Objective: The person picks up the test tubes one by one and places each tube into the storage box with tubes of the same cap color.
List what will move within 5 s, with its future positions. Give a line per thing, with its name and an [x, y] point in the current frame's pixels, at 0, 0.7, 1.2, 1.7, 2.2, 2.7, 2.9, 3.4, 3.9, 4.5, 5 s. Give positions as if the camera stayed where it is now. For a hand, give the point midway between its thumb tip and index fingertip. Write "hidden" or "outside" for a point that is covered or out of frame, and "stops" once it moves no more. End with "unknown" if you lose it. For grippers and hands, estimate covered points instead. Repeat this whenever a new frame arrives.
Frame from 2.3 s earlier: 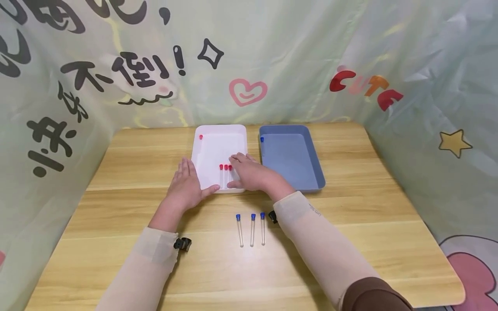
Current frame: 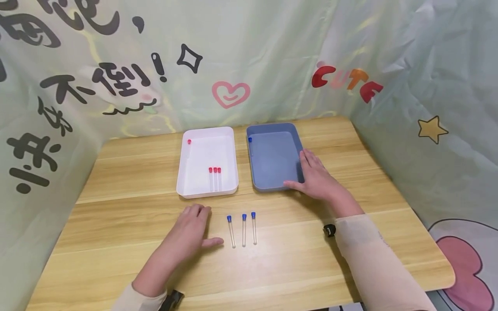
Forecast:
blue-capped test tube: [232, 232] [232, 232] [231, 232] [231, 231] [231, 231] [231, 229] [230, 225] [229, 220] [229, 215] [233, 211] [237, 207]
left hand: [220, 225] [230, 231] [235, 233] [235, 233] [235, 233] [235, 230] [234, 226] [233, 220] [233, 215] [238, 212] [243, 208]

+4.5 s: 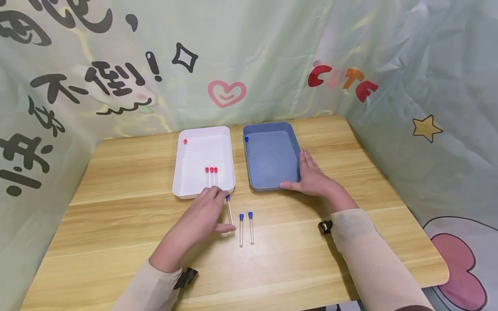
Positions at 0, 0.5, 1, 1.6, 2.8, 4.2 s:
blue-capped test tube: [230, 211] [235, 207] [237, 203] [241, 194] [248, 182] [261, 171]
left hand: [235, 212] [240, 208] [241, 203] [246, 194] [253, 180] [266, 168]

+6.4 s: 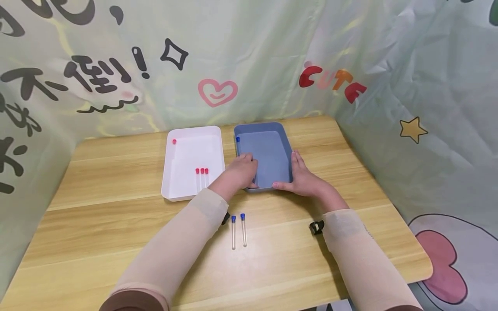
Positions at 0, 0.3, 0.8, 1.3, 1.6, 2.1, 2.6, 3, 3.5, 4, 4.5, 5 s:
left hand: [261, 176] [262, 174] [264, 172] [260, 172] [259, 176] [259, 187] [247, 203] [241, 215] [237, 223] [239, 228] [239, 230] [239, 234]

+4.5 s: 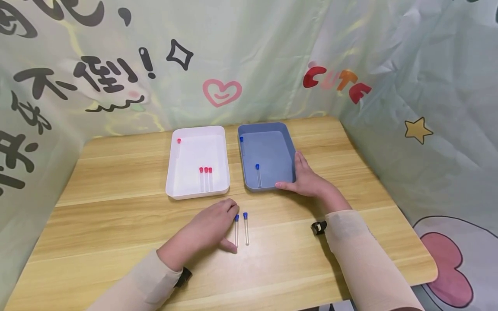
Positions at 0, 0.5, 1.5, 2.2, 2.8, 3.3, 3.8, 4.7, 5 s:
blue-capped test tube: [237, 232] [236, 232] [235, 229] [236, 223] [241, 210] [251, 203] [258, 194] [260, 180] [262, 174]
left hand: [242, 229] [242, 232] [241, 230] [242, 224] [248, 210] [256, 202] [264, 193] [266, 179] [269, 174]

